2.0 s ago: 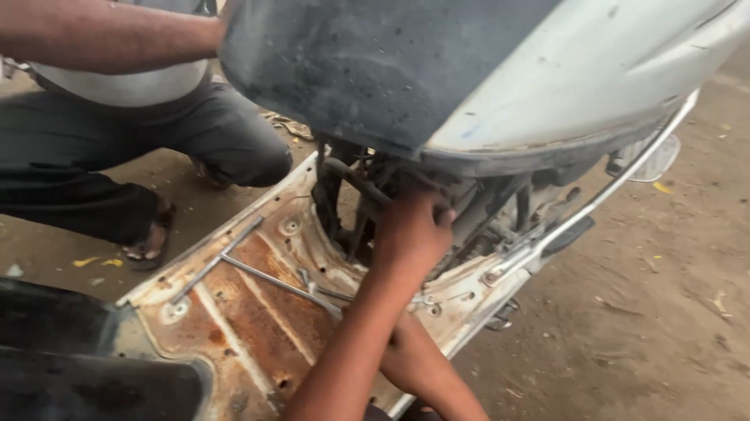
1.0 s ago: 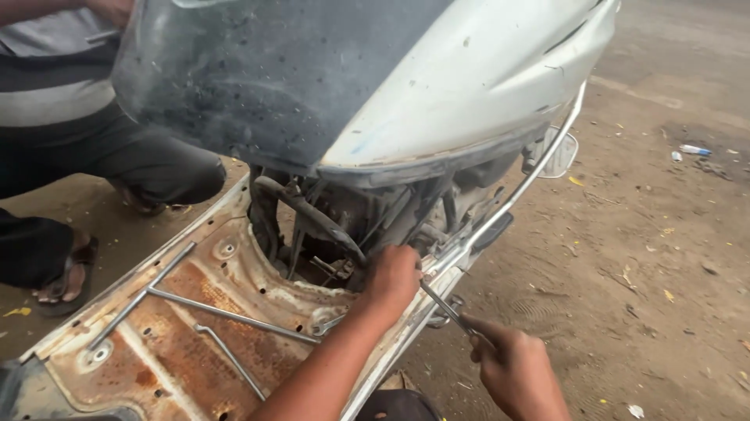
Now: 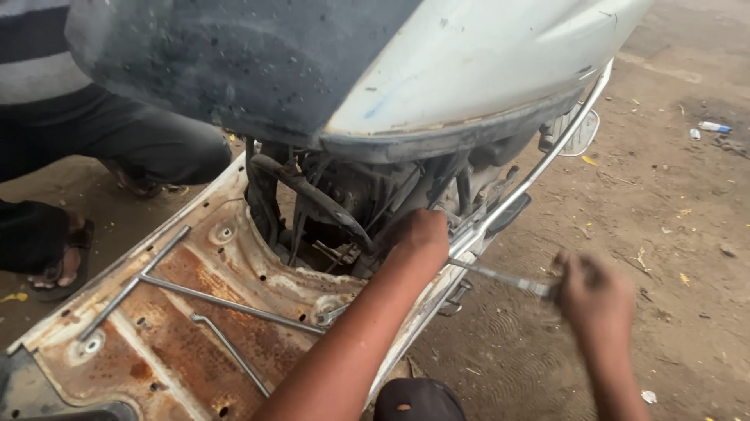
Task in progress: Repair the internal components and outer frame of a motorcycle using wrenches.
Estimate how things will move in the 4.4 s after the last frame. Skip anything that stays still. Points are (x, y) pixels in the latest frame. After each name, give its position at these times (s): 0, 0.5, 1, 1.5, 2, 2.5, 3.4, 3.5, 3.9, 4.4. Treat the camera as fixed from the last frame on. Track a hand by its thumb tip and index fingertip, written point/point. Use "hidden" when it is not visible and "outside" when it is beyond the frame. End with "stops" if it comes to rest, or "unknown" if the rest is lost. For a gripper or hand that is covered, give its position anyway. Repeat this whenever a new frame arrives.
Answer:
long offset ring wrench: (516, 282) (503, 227) (506, 315) (518, 251) (513, 257) (518, 287) (518, 295) (516, 308) (496, 224) (514, 301)
left hand: (432, 219)/(433, 234) (429, 257)/(428, 250) (427, 246)/(429, 249) (429, 244)/(433, 245) (429, 252)/(432, 248) (434, 261)/(441, 256) (438, 258)/(447, 257) (439, 248)/(443, 250) (432, 244)/(435, 240) (438, 237)/(440, 239)
right hand: (562, 257)/(555, 261) (522, 194)/(510, 207) (543, 334)/(525, 335) (564, 241)/(542, 247) (545, 250)/(532, 252) (565, 298)/(548, 291) (561, 310)/(546, 308) (554, 328)/(541, 320) (526, 202)/(513, 205) (554, 320)/(545, 315)

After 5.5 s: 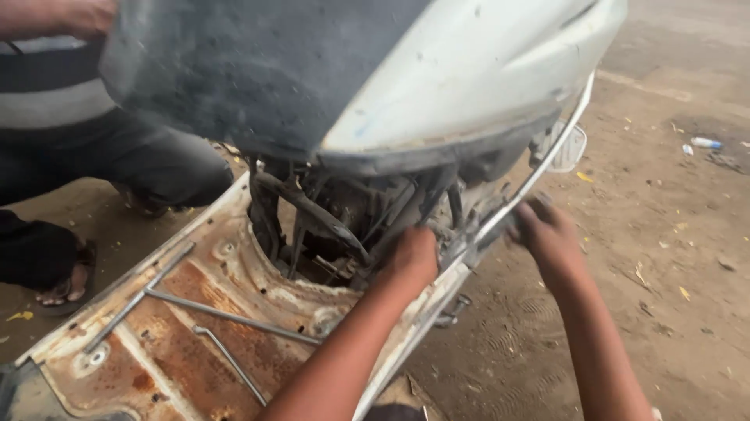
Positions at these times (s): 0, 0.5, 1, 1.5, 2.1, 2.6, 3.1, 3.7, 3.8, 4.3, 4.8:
long offset ring wrench: (492, 232) (494, 247) (509, 311) (516, 292) (516, 290) (494, 229) (510, 315) (520, 277) (514, 292) (514, 319) (518, 267)
left hand: (423, 251)/(426, 249) (432, 249)/(433, 247) (430, 250)/(432, 254) (426, 254)/(432, 254) (430, 255)/(433, 256) (430, 259)/(433, 256) (433, 260)/(438, 258) (431, 253)/(436, 252) (433, 261)/(439, 260) stops
right hand: (521, 206)/(512, 206) (525, 223)/(517, 222) (554, 325)/(546, 323) (552, 299)/(541, 295) (559, 291)/(548, 290) (523, 210)/(513, 210) (542, 293)/(539, 293) (530, 269)/(511, 278) (517, 283)/(499, 284) (526, 316)/(507, 308) (533, 261)/(513, 265)

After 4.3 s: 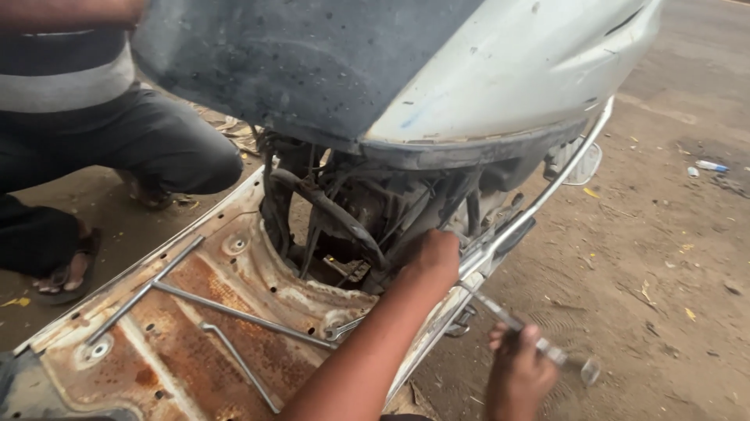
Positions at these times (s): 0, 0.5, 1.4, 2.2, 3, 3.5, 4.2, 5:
long offset ring wrench: (523, 331) (530, 279) (477, 353) (497, 352) (509, 350) (506, 348) (511, 354) (477, 354)
left hand: (447, 249)/(452, 264) (443, 266)/(447, 267) (439, 272)/(443, 268) (434, 263)/(438, 260) (440, 268)/(444, 264) (442, 277)/(443, 275) (439, 287)/(442, 277) (440, 283)/(441, 271)
right hand: (536, 329)/(516, 320) (546, 273)/(525, 276) (491, 362)/(484, 353) (504, 348)/(499, 356) (533, 360)/(521, 351) (532, 364)/(517, 352) (529, 360)/(519, 353) (463, 346)/(462, 318)

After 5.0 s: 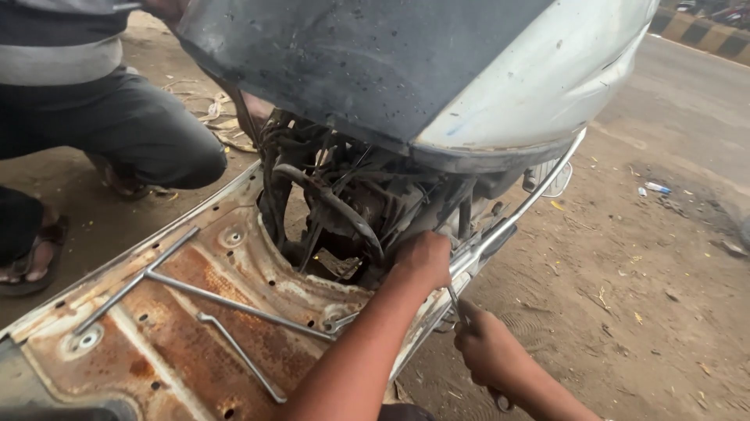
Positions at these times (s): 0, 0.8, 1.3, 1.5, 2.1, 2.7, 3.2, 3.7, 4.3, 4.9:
long offset ring wrench: (473, 339) (505, 309) (458, 343) (438, 347) (501, 321) (512, 292) (499, 318) (513, 292) (523, 295) (469, 344)
left hand: (439, 273)/(438, 262) (439, 271)/(439, 261) (440, 257)/(435, 257) (435, 257)/(437, 255) (439, 268)/(440, 262) (435, 253)/(440, 254) (438, 261)/(436, 260) (451, 265)/(452, 260) (435, 260)/(440, 257) (448, 269)/(443, 261)
right hand: (462, 331)/(458, 306) (488, 295)/(477, 295) (453, 313)/(442, 307) (437, 313)/(433, 314) (481, 314)/(468, 308) (500, 287)/(482, 286) (475, 305)/(465, 305) (499, 288)/(489, 284) (511, 300)/(483, 279) (458, 311)/(450, 304)

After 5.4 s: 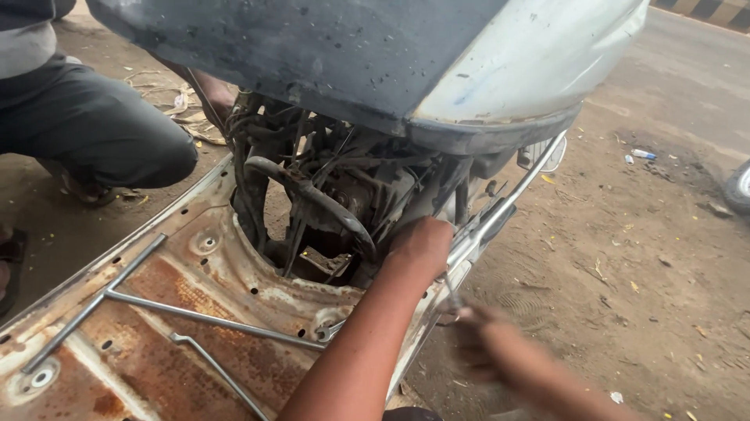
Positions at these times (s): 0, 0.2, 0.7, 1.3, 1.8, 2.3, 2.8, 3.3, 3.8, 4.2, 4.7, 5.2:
long offset ring wrench: (469, 345) (514, 263) (498, 323) (509, 299) (521, 259) (459, 337) (512, 293) (469, 339) (489, 329) (520, 273) (501, 325) (494, 330)
left hand: (438, 248)/(438, 251) (440, 260)/(442, 253) (434, 250)/(436, 248) (437, 266)/(436, 262) (449, 259)/(447, 255) (439, 261)/(439, 257) (433, 264)/(434, 263) (437, 261)/(435, 259) (436, 259)/(434, 259) (438, 270)/(442, 265) (441, 251)/(442, 251) (447, 262)/(443, 259)
right hand: (456, 309)/(437, 312) (489, 262)/(486, 273) (485, 305)/(469, 302) (493, 295)/(477, 283) (504, 261)/(489, 257) (450, 315)/(443, 299) (493, 287)/(475, 286) (464, 312)/(447, 297) (478, 311)/(468, 293) (510, 274)/(478, 265) (484, 316)/(464, 296) (479, 323)/(465, 304)

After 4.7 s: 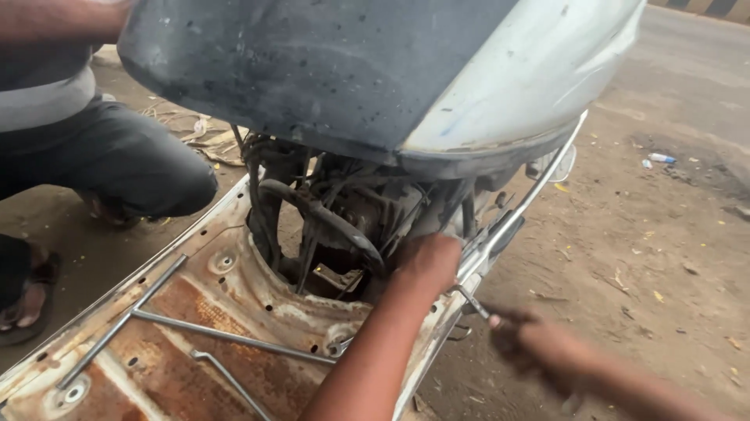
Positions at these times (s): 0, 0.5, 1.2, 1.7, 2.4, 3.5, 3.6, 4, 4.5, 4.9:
long offset ring wrench: (512, 338) (505, 344) (517, 339) (470, 356) (523, 246) (501, 239) (497, 232) (626, 276) (544, 318) (538, 316)
left hand: (449, 264)/(450, 264) (454, 276)/(450, 272) (457, 276)/(454, 273) (456, 281)/(456, 272) (460, 273)/(463, 269) (455, 280)/(462, 269) (461, 282)/(464, 269) (458, 291)/(455, 284) (449, 279)/(458, 280) (452, 287)/(454, 289)
right hand: (493, 329)/(474, 309) (488, 337)/(475, 317) (498, 324)/(486, 311) (467, 326)/(457, 309) (511, 257)/(508, 265) (492, 247)/(480, 252) (490, 246)/(477, 249) (604, 290)/(587, 282) (523, 308)/(512, 297) (513, 300)/(502, 289)

